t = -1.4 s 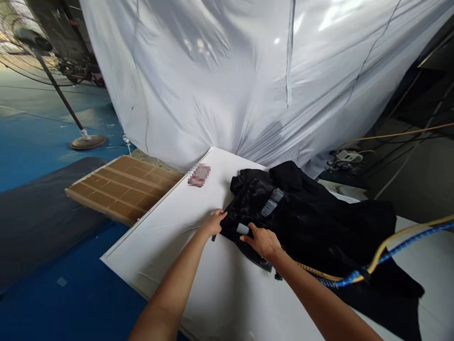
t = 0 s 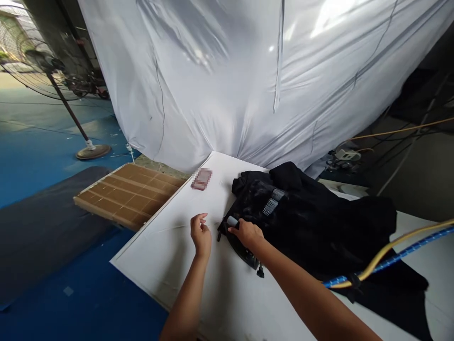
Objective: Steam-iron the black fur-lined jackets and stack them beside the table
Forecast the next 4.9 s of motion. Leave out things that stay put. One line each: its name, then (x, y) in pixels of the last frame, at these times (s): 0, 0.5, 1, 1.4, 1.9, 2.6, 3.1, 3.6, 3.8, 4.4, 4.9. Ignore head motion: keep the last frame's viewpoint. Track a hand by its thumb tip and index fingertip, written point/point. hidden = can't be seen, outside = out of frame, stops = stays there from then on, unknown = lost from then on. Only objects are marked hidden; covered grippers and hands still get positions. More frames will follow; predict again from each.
steam iron with grey-tipped handle: (243, 245) (262, 263) (251, 249) (247, 244) (258, 253) (288, 270) (297, 282) (248, 245) (248, 246) (367, 324) outside
left hand: (202, 227)/(206, 216) (219, 219)/(221, 214) (218, 210)/(218, 207) (211, 215)/(213, 211) (215, 223)/(214, 220) (218, 226)/(217, 221) (220, 226)/(219, 224) (218, 225)/(216, 224) (216, 223)/(217, 219) (244, 237)/(246, 233) (301, 274)/(300, 259)
right hand: (230, 228)/(239, 227) (248, 244)/(257, 241) (237, 232)/(246, 230) (234, 226)/(243, 226) (243, 236)/(251, 233) (271, 246)/(280, 247) (278, 257)/(286, 255) (233, 227)/(242, 226) (234, 229)/(244, 228) (343, 282)/(354, 288) (390, 312)/(399, 315)

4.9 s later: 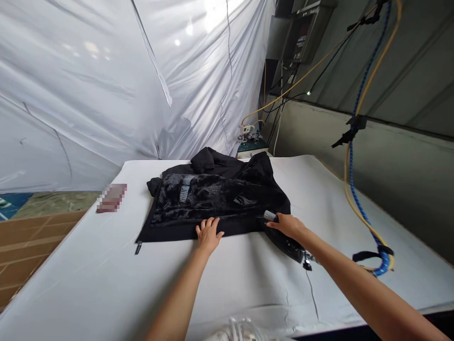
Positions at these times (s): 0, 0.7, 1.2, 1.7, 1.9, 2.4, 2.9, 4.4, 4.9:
black fur-lined jacket: (213, 197) (213, 197) (213, 197) (224, 197) (225, 197) (224, 198) (222, 197) (213, 200) (242, 189)
steam iron with grey-tipped handle: (286, 240) (312, 231) (311, 234) (304, 225) (307, 226) (294, 226) (292, 223) hidden hidden
left hand: (220, 231)/(219, 220) (236, 226)/(239, 221) (248, 215)/(244, 206) (243, 202)/(244, 198) (242, 215)/(246, 214) (238, 220)/(240, 215) (237, 212)/(241, 211) unknown
right hand: (267, 222)/(275, 220) (294, 211)/(301, 214) (293, 224)/(295, 219) (287, 208)/(292, 210) (289, 210)/(293, 211) (278, 222)/(277, 215) (275, 212)/(278, 210) (231, 174)/(241, 164) (281, 184)/(284, 194)

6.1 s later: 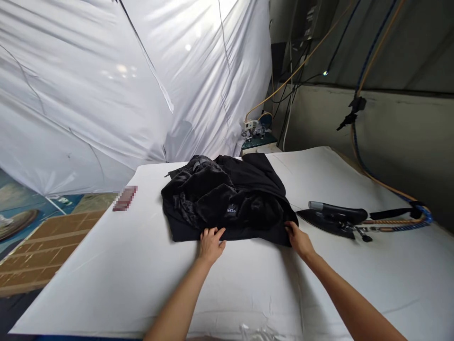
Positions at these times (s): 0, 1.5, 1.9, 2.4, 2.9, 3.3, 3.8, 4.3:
steam iron with grey-tipped handle: (333, 219) (333, 219) (333, 219) (338, 218) (318, 251) (306, 238) (290, 237) (266, 234)
left hand: (222, 239)/(224, 230) (286, 245)/(281, 227) (288, 243)/(278, 225) (289, 242)/(279, 224) (264, 230)/(270, 221) (234, 237)/(236, 229) (236, 238)/(226, 218) (211, 233)/(211, 228)
right hand: (292, 225)/(291, 222) (287, 240)/(289, 227) (298, 233)/(296, 221) (323, 208)/(332, 209) (297, 237)/(310, 238) (287, 228)/(297, 227) (273, 231)/(279, 225) (250, 228)/(257, 222)

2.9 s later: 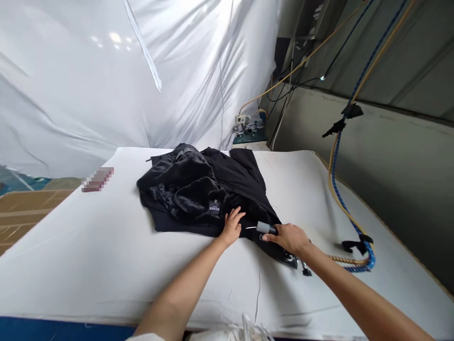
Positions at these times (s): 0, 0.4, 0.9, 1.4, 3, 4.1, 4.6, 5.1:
black fur-lined jacket: (211, 193) (211, 193) (211, 193) (209, 191) (206, 186) (197, 187) (191, 187) (184, 186)
steam iron with grey-tipped handle: (282, 246) (274, 234) (259, 232) (236, 227) (211, 223) (187, 220) (180, 222) (171, 220)
left hand: (237, 224)/(245, 216) (207, 228)/(210, 220) (208, 229)/(203, 209) (183, 223)/(184, 217) (176, 221)/(180, 209) (159, 204)/(158, 199) (150, 215)/(154, 211) (146, 203)/(145, 199)
right hand: (265, 232)/(277, 234) (258, 223)/(269, 224) (244, 225)/(252, 220) (222, 220)/(231, 215) (195, 216)/(208, 210) (172, 213)/(186, 207) (165, 213)/(178, 207) (156, 211)/(170, 206)

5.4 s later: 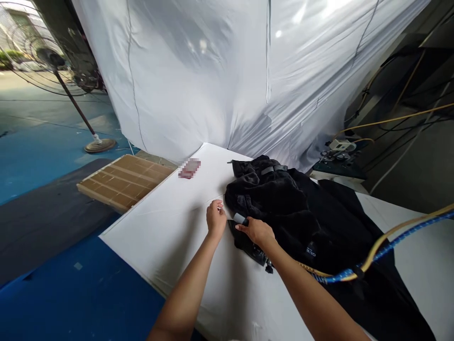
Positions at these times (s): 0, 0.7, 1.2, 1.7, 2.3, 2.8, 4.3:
steam iron with grey-tipped handle: (252, 242) (256, 258) (300, 279) (281, 272) (260, 252) (287, 273) (389, 340)
left hand: (219, 210)/(222, 202) (220, 216)/(226, 211) (228, 222)/(231, 219) (229, 222)/(228, 216) (226, 217)/(225, 214) (233, 236)/(233, 232) (280, 254)/(284, 247)
right hand: (237, 225)/(246, 225) (240, 242)/(250, 240) (281, 252)/(291, 257) (267, 253)/(275, 249) (246, 232)/(256, 233) (270, 248)/(280, 250) (363, 315)/(362, 294)

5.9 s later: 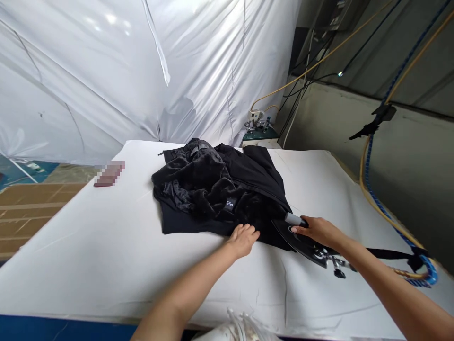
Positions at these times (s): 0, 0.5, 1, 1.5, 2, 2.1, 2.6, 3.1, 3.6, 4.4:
steam iron with grey-tipped handle: (306, 242) (323, 248) (287, 245) (265, 243) (248, 238) (246, 236) (235, 234) (217, 231) (203, 228) (239, 245)
left hand: (249, 240)/(258, 235) (258, 242)/(264, 239) (229, 234)/(224, 221) (228, 235)/(215, 217) (208, 234)/(204, 221) (207, 234)/(203, 219) (174, 224)/(173, 216) (168, 218)/(175, 205) (168, 214)/(177, 203) (180, 212)/(187, 206)
right hand: (292, 227)/(298, 224) (308, 237)/(310, 230) (270, 239)/(274, 232) (248, 237)/(255, 229) (230, 234)/(237, 225) (227, 229)/(236, 220) (217, 230)/(226, 221) (198, 220)/(212, 218) (184, 219)/(198, 215) (220, 234)/(232, 228)

